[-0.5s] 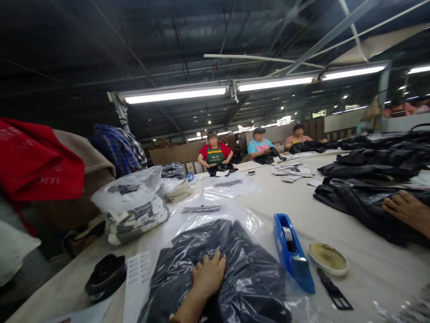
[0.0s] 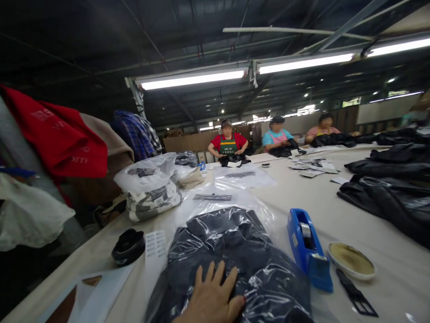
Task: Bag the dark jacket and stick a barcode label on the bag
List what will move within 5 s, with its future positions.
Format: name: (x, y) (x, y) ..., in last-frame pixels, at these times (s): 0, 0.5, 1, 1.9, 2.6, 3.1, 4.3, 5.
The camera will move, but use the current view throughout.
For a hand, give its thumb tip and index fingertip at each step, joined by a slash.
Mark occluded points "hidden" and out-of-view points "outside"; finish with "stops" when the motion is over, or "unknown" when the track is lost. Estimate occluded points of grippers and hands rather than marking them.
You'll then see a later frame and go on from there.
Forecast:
white sheet of barcode labels: (155, 262) (155, 262) (155, 262) (155, 262) (153, 256) (206, 220) (223, 239) (224, 240)
left hand: (242, 296)/(236, 268) outside/(241, 294) (216, 244)/(209, 232) (208, 238)/(205, 234) (151, 254)/(149, 260) (196, 213)/(198, 208) (223, 233)/(226, 229) (224, 238)/(228, 231)

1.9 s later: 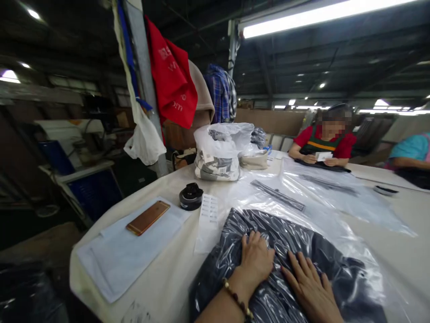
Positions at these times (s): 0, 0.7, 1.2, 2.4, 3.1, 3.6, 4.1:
white sheet of barcode labels: (208, 222) (207, 220) (293, 236) (306, 271) (307, 274) (308, 282) (311, 279)
left hand: (271, 247)/(266, 236) (207, 217)/(204, 221) (283, 219)/(279, 210) (313, 271)/(312, 262) (308, 274)/(314, 266) (303, 249)/(305, 251) (303, 247)/(300, 247)
right hand: (295, 285)/(281, 268) (294, 280)/(280, 265) (296, 267)/(291, 256) (313, 271)/(308, 253) (316, 266)/(308, 258) (314, 268)/(306, 263) (333, 263)/(324, 258)

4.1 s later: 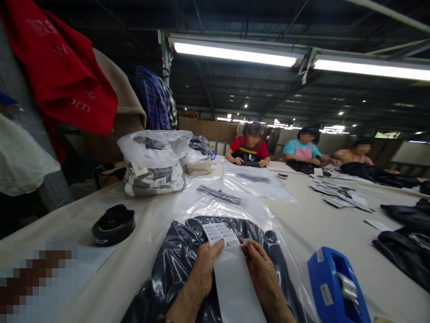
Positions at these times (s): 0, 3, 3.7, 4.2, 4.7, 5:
white sheet of barcode labels: (232, 269) (135, 257) stops
small white barcode label: (244, 241) hidden (237, 257) (231, 247) (229, 235) (227, 250)
right hand: (249, 244)/(245, 242) (258, 249)/(240, 252) (238, 261)/(236, 266) (226, 266)/(227, 270) (222, 289)/(222, 296) (221, 295)/(221, 302)

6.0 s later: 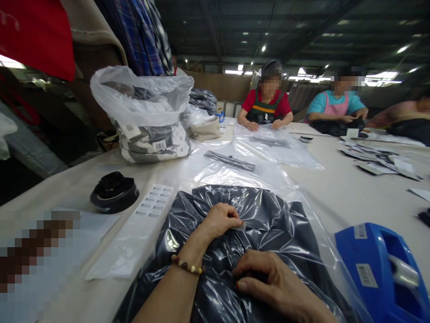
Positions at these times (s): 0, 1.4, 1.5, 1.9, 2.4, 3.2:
left hand: (241, 223)/(239, 225) (238, 225)/(237, 227) (238, 225)/(237, 227) (238, 226)/(237, 228) (233, 227)/(235, 216) (224, 223)/(230, 216)
right hand: (238, 283)/(234, 285) (242, 245)/(235, 237) (242, 245)/(235, 236) (241, 245)/(235, 238) (241, 244)/(235, 236) (234, 240)/(231, 226)

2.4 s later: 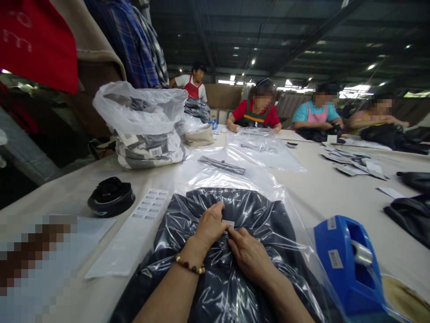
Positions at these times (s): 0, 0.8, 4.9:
right hand: (231, 239)/(226, 232) (225, 235)/(222, 224) unknown

